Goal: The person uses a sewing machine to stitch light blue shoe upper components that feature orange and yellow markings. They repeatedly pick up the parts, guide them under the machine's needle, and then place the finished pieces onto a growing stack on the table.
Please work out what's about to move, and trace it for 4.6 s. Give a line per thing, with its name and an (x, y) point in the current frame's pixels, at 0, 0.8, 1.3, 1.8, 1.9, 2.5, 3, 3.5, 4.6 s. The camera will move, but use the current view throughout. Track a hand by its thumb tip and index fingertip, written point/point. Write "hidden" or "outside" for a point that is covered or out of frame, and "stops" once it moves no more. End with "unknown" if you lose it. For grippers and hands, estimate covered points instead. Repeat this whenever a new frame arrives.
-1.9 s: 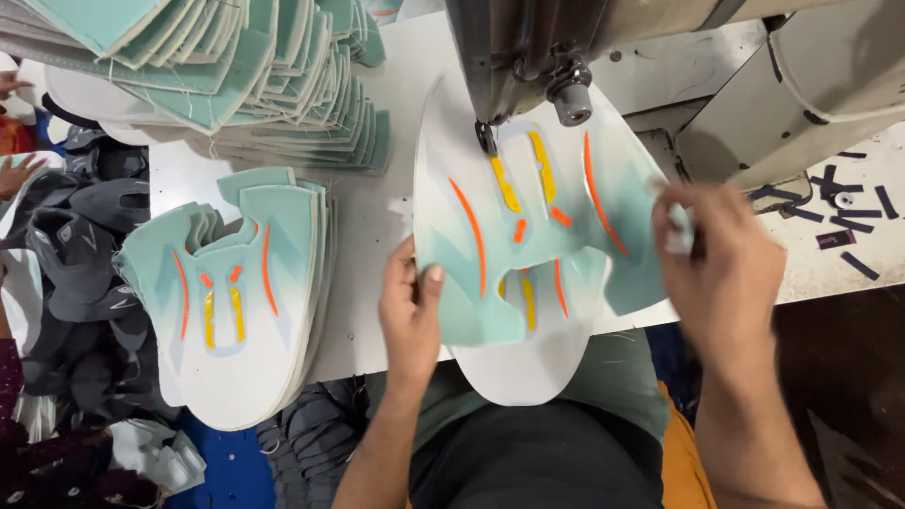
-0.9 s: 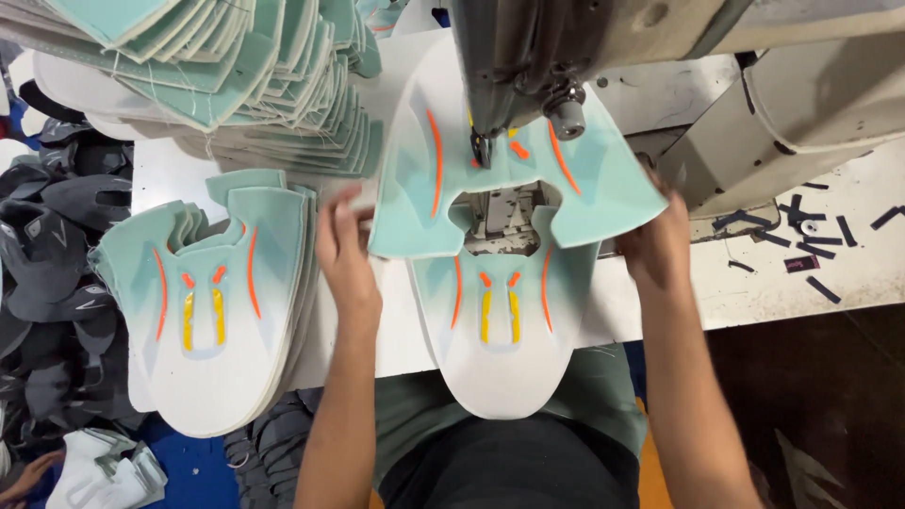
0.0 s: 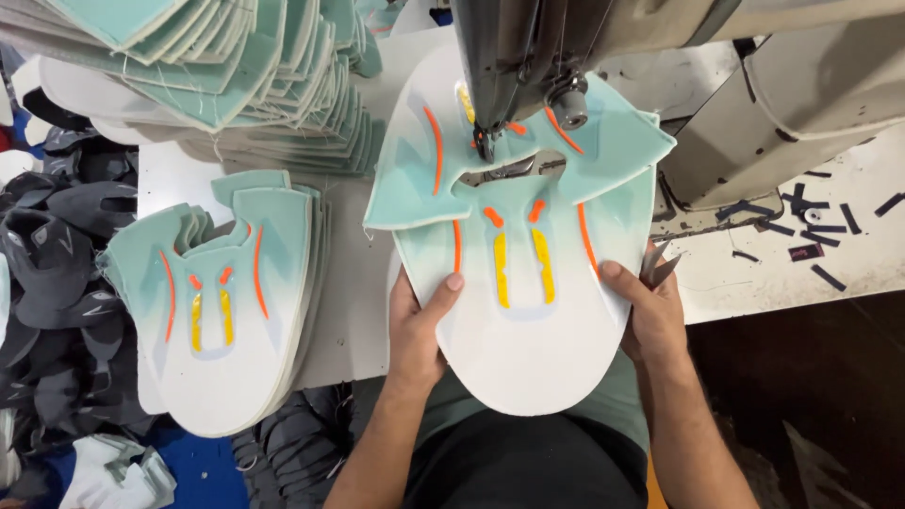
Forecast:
light blue and white shoe upper: (492, 117) (492, 117) (492, 117) (430, 57) (427, 55) (440, 50) hidden hidden hidden
light blue and white shoe upper: (523, 277) (519, 203) (528, 189) (528, 189) (528, 189) (528, 189) (528, 189) (526, 196) (521, 136)
metal thread snips: (656, 266) (651, 178) (696, 59) hidden hidden hidden (694, 160) (651, 154) (640, 106)
left hand: (455, 278)/(445, 235) (459, 214)/(442, 185) (341, 146)/(337, 130) (402, 82)/(394, 26) (400, 79)/(394, 22) (401, 45)/outside (170, 66)/(60, 35) (491, 253)/(472, 215) (465, 167)/(452, 144)
right hand: (605, 265)/(611, 233) (601, 181)/(602, 165) (693, 67)/(686, 71) (563, 101)/(545, 87) (567, 106)/(546, 94) (546, 115)/(539, 93) (664, 148)/(676, 121) (593, 158)/(590, 136) (590, 109)/(591, 93)

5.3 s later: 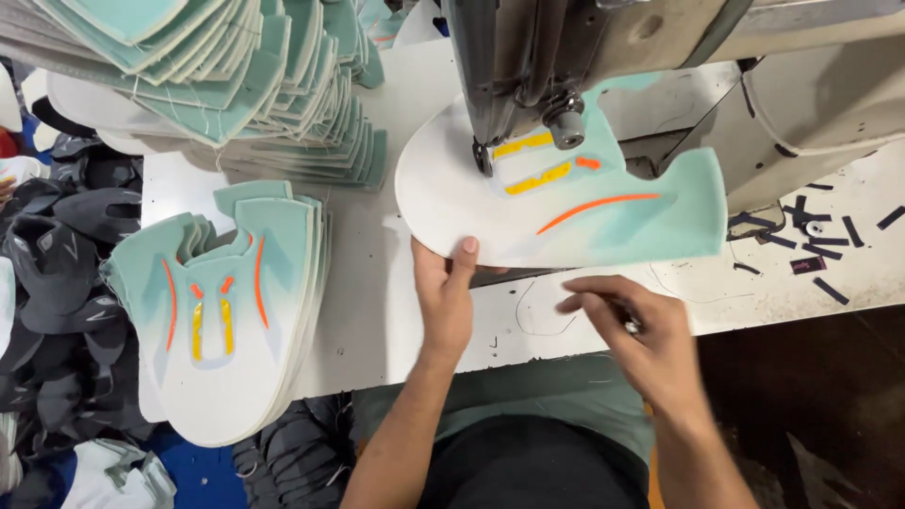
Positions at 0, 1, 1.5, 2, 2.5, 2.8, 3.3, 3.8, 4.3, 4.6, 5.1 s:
light blue and white shoe upper: (534, 161) (515, 202) (506, 167) (499, 149) (483, 133) stops
stack of light blue shoe uppers: (216, 320) (216, 320) (216, 320) (216, 320) (212, 322) (291, 353) (464, 379) (517, 356) (534, 369) stops
light blue and white shoe upper: hidden hidden hidden hidden hidden hidden hidden (517, 357) (525, 293) (520, 270) (523, 237)
metal thread snips: (625, 317) (668, 248) (652, 178) (540, 268) (449, 342) (409, 358) (588, 444) (640, 396) (661, 294) (653, 259) (651, 217)
left hand: (463, 236)/(450, 209) (424, 276)/(406, 246) (401, 218)/(390, 190) (352, 224)/(345, 203) (181, 337)/(138, 339) (256, 365)/(206, 346) (417, 389)/(377, 333) (489, 414)/(421, 372) (484, 342)/(447, 283) (466, 283)/(456, 245) (470, 243)/(456, 212)
right hand: (587, 291)/(585, 259) (633, 238)/(644, 212) (599, 175)/(605, 174) (632, 141)/(620, 150) (422, 341)/(407, 324) (372, 328)/(381, 338) (551, 407)/(553, 383) (604, 385)/(627, 339) (609, 295)/(625, 244) (600, 270)/(614, 218) (605, 210)/(601, 197)

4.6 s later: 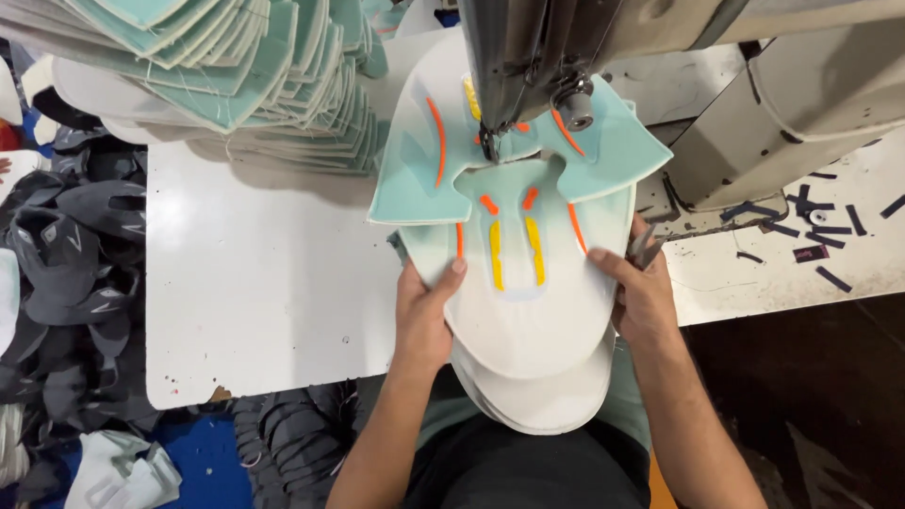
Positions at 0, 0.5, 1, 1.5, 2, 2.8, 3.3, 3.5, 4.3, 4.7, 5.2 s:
light blue and white shoe upper: (492, 120) (492, 120) (492, 120) (492, 120) (420, 76) hidden hidden hidden hidden hidden hidden
light blue and white shoe upper: (516, 260) (518, 227) (517, 200) (522, 194) (522, 194) (519, 202) (518, 199) (517, 201) (514, 209) stops
bundle of stitched shoe uppers: hidden hidden hidden hidden hidden hidden (126, 10) (136, 9) (50, 364) (204, 290) (283, 255)
metal thread snips: (646, 247) (644, 206) (639, 165) hidden hidden (601, 146) (593, 147) (589, 151) (580, 167) (577, 170) (571, 171)
left hand: (463, 273)/(453, 236) (466, 233)/(452, 203) (460, 206)/(445, 178) (413, 71)/(392, 56) (417, 53)/outside outside outside outside (133, 401)/(71, 373) (199, 319)/(135, 339) (89, 18)/(57, 21)
right hand: (594, 259)/(608, 209) (599, 200)/(595, 188) (607, 167)/(602, 159) (630, 60)/(647, 54) (571, 101)/(570, 93) (575, 147)/(588, 125) (573, 145)/(581, 127) (574, 150)/(582, 127) (563, 163)/(570, 140) (562, 168)/(567, 144) (563, 171)/(568, 141)

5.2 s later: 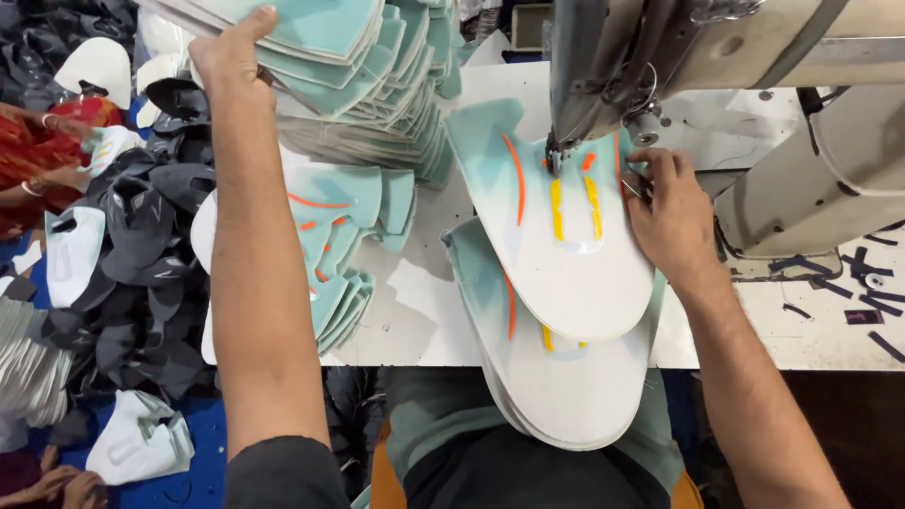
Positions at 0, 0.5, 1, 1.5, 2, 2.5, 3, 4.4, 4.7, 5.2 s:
light blue and white shoe upper: (575, 213) (571, 210) (571, 209) (567, 212) (576, 202) (572, 196) (578, 166) (598, 141) (598, 143) (594, 160)
bundle of stitched shoe uppers: (294, 28) (318, 32) (307, 44) (280, 227) (288, 191) (294, 185) stops
metal thread snips: (638, 185) (633, 182) (635, 182) (635, 189) (684, 209) (686, 199) (688, 173) (630, 256) (702, 256) (623, 272)
left hand: (266, 7)/(235, 8) outside outside/(228, 0) (253, 278)/(230, 256) (259, 237)/(223, 233) (535, 236)/(518, 206) (538, 204)/(521, 178) (523, 213)/(526, 190) (521, 208)/(518, 191) (532, 225)/(526, 206)
right hand: (630, 184)/(639, 158) (628, 192)/(632, 156) (624, 180)/(632, 157) (623, 184)/(629, 164) (653, 205)/(681, 159) (636, 199)/(636, 181) (641, 167)/(641, 149) (609, 234)/(632, 198) (667, 224)/(667, 196) (610, 270)/(622, 211)

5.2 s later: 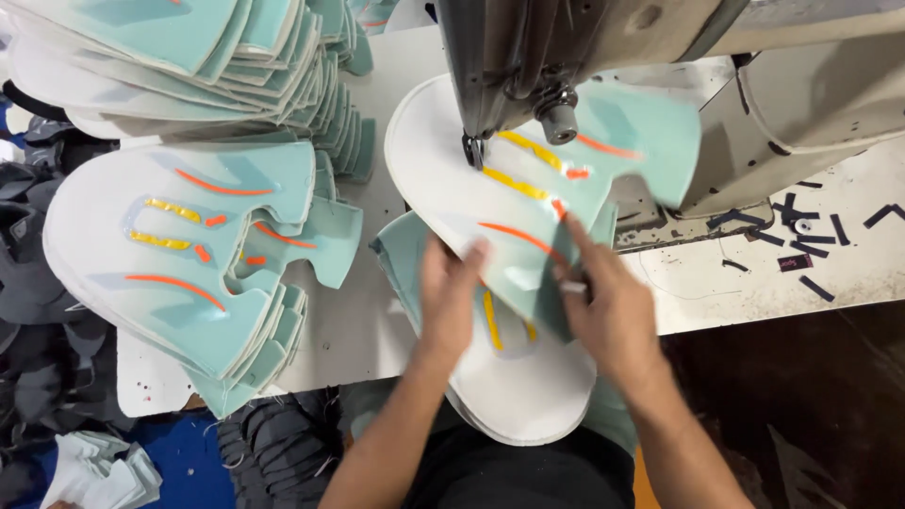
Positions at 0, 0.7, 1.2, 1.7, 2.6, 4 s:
light blue and white shoe upper: (529, 170) (512, 195) (495, 143) (487, 125) stops
light blue and white shoe upper: (515, 346) (515, 346) (515, 346) (515, 346) (520, 271) (519, 202)
metal thread snips: (577, 286) (654, 210) (642, 131) (622, 310) (652, 248) (719, 136)
left hand: (472, 241)/(465, 214) (409, 233)/(389, 195) (393, 169)/(374, 139) (418, 309)/(381, 277) (451, 277)/(443, 240) (353, 203)/(332, 171)
right hand: (563, 282)/(570, 217) (600, 215)/(603, 203) (589, 138)/(594, 138) (599, 294)/(607, 259) (609, 248)/(606, 226) (720, 138)/(698, 136)

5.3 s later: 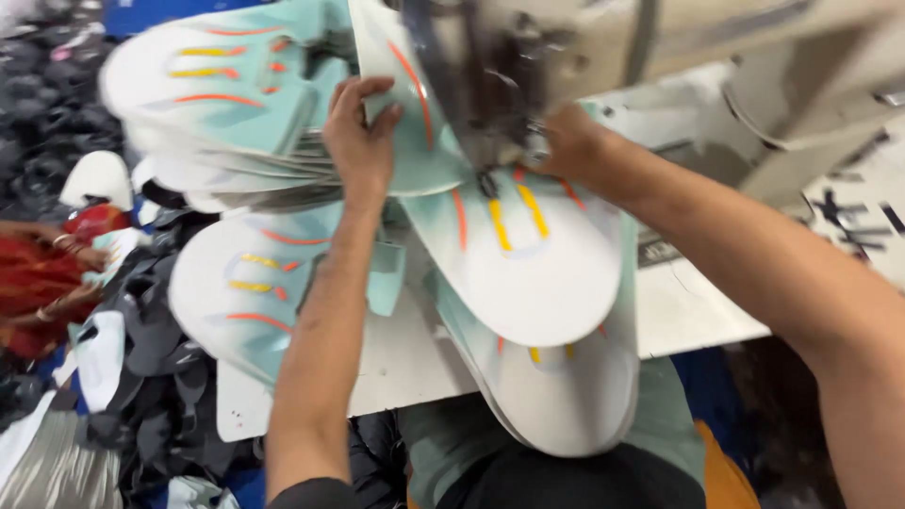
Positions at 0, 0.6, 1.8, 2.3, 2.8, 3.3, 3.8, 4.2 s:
light blue and white shoe upper: (413, 102) (168, 146) hidden hidden hidden hidden hidden hidden
light blue and white shoe upper: (519, 223) (519, 223) (519, 223) (513, 229) (507, 210) (502, 188) (500, 185) (521, 183)
bundle of stitched shoe uppers: (263, 277) (263, 277) (233, 297) stops
metal thread snips: hidden (648, 244) (628, 271) (606, 192) (601, 170) (586, 142) (590, 199) (566, 277)
left hand: (392, 116)/(380, 87) (336, 266)/(302, 247) (250, 371)/(199, 363) (470, 278)/(452, 245) (463, 254)/(445, 229) (455, 223)/(437, 202) (428, 208)/(431, 193) (499, 259)/(495, 242)
right hand: (526, 160)/(517, 144) (617, 231)/(622, 208) (594, 280)/(586, 271) (560, 203)/(557, 176) (555, 178)/(556, 164) (553, 158)/(547, 142) (557, 193)/(560, 169) (550, 265)/(555, 221)

